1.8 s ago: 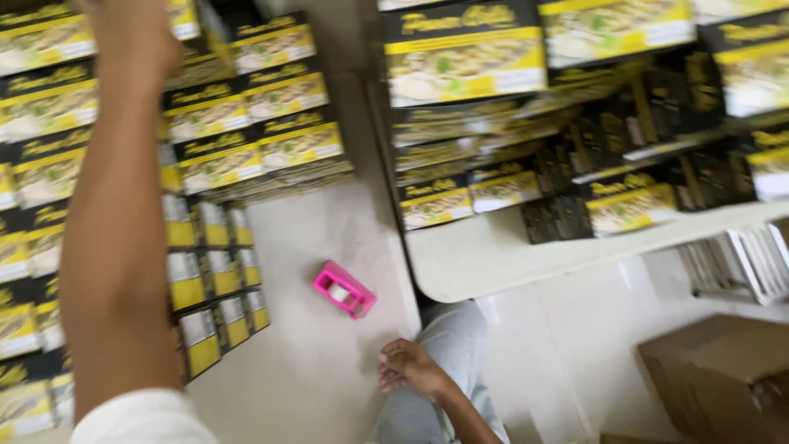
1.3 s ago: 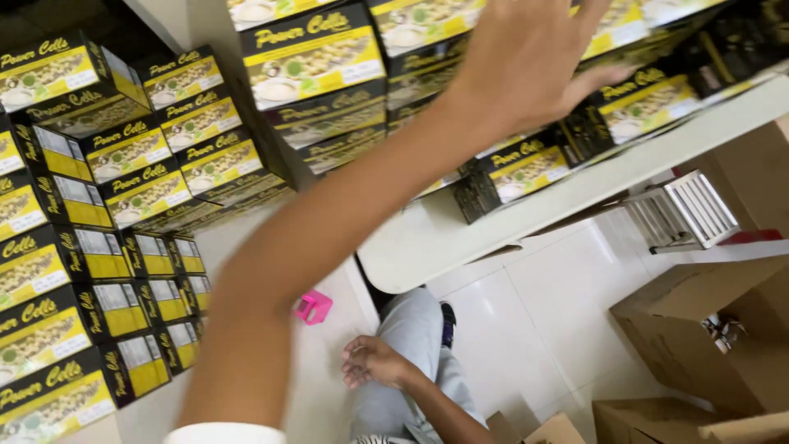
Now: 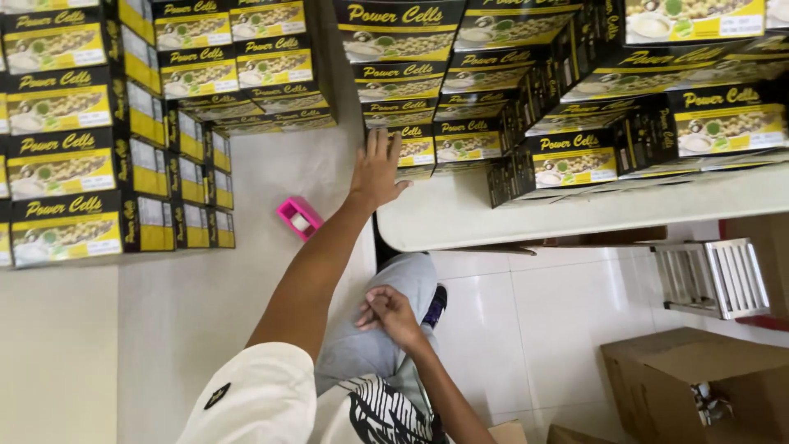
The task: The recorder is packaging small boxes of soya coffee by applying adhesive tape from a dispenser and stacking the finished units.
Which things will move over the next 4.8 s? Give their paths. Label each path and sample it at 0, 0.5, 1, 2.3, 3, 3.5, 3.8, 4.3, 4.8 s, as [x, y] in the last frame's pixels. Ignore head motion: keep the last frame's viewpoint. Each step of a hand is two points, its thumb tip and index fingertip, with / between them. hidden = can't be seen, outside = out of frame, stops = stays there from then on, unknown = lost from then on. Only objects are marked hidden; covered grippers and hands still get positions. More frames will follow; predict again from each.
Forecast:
pink tape dispenser: [300, 220] [300, 220] [300, 220] [287, 239] [291, 234] [276, 229] stops
black and yellow soya coffee box: [406, 148] [409, 153] [363, 216] [257, 328] [257, 328] [257, 328] [252, 315] [250, 310] [246, 312]
left hand: [410, 186]/[396, 134] [406, 189]/[397, 135] [354, 246]/[332, 196] [278, 223]/[276, 213] [277, 218]/[277, 210] [264, 283]/[259, 268] [272, 339]/[266, 313] [266, 330]/[249, 311] [267, 331]/[251, 312]
right hand: [371, 296]/[366, 296] [370, 293]/[365, 294] [387, 277]/[380, 280] [301, 247]/[307, 255] [313, 270]/[321, 276] [319, 292]/[323, 293] [290, 324]/[295, 321] [273, 333]/[297, 288] [273, 337]/[297, 294]

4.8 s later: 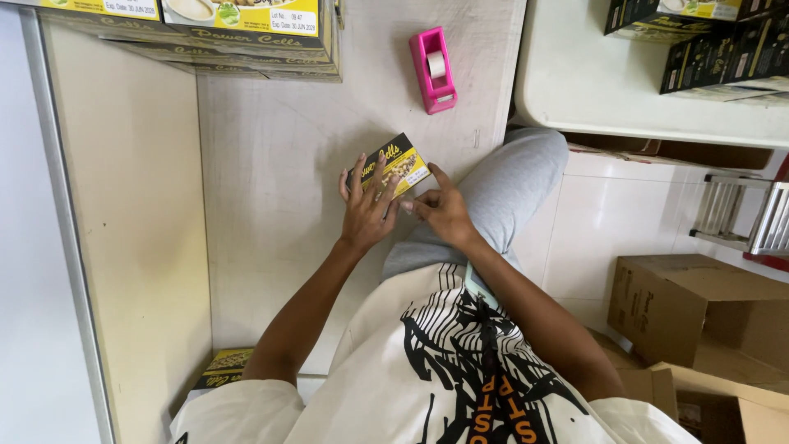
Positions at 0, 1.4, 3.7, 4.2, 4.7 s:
black and yellow soya coffee box: [390, 171] [398, 166] outside outside hidden
black and yellow soya coffee box: outside outside outside outside [691, 114]
right hand: [406, 205]/[430, 165] [412, 193]/[442, 150] [404, 176]/[411, 163] [413, 164]/[419, 150] [436, 163]/[440, 139]

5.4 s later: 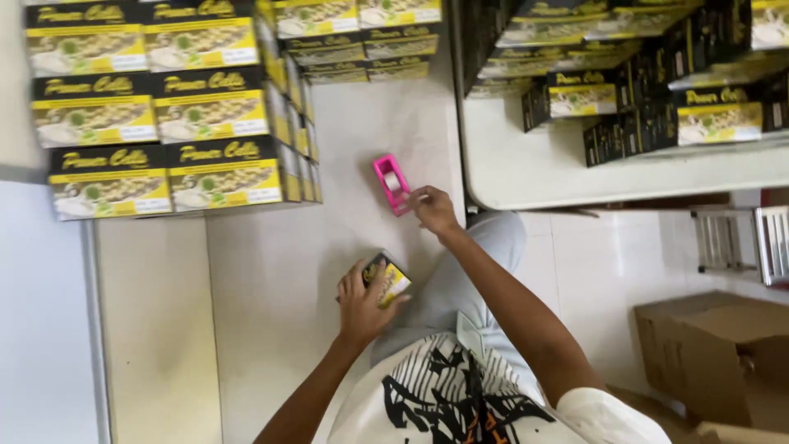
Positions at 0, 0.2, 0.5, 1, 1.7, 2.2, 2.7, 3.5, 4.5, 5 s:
black and yellow soya coffee box: [383, 281] [384, 284] [384, 284] [384, 284] [374, 270] [374, 266] [375, 259] [375, 260] outside outside
left hand: [399, 292]/[384, 258] [385, 207]/[376, 190] [387, 150]/[384, 150] [384, 146]/[381, 148] [392, 286]/[380, 259] [388, 289]/[381, 270] [381, 286]/[387, 266] [387, 292]/[379, 265] outside outside
right hand: [407, 197]/[411, 200] [403, 196]/[407, 201] [405, 194]/[407, 198] [411, 215]/[415, 223] [421, 198]/[420, 198] [411, 274]/[409, 274] [392, 283]/[396, 284] [404, 268]/[413, 260] [407, 262]/[416, 252] [406, 261]/[411, 256]

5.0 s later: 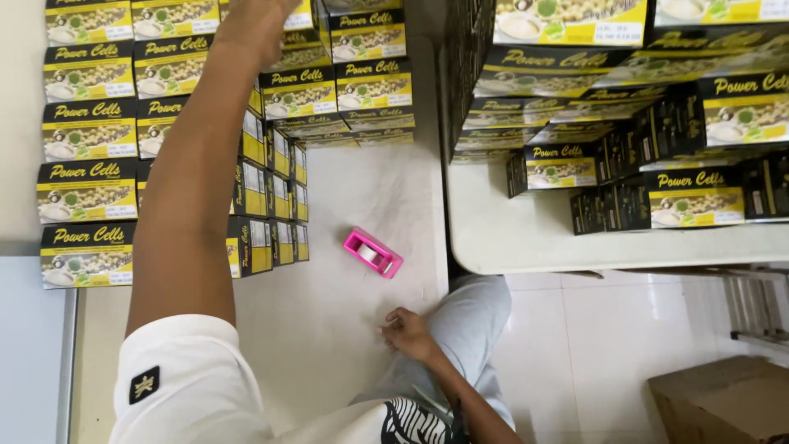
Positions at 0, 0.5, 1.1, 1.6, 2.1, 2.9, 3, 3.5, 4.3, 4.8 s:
pink tape dispenser: [372, 253] [372, 253] [372, 253] [372, 253] [372, 253] [372, 253] [372, 253] [365, 248] [359, 243] [338, 247]
black and yellow soya coffee box: [277, 12] outside hidden hidden hidden hidden hidden hidden hidden hidden
black and yellow soya coffee box: hidden outside outside [697, 112] [441, 263] [362, 340] [360, 351] stops
left hand: [271, 41]/[297, 1] [456, 155]/[464, 150] [627, 136]/[663, 69] [597, 128]/[627, 54] [429, 290]/[422, 223] [363, 352]/[353, 317] [345, 296]/[332, 273] [355, 227]/[354, 219] [355, 224]/[355, 216] [342, 247]/[334, 234]
right hand: [379, 330]/[386, 323] [519, 277]/[513, 275] [504, 404]/[502, 416] [496, 389]/[492, 397] [478, 409]/[476, 416] [465, 266]/[471, 262] [423, 260]/[431, 250] [372, 258]/[384, 266] [393, 274]/[398, 278] [417, 284]/[415, 286]

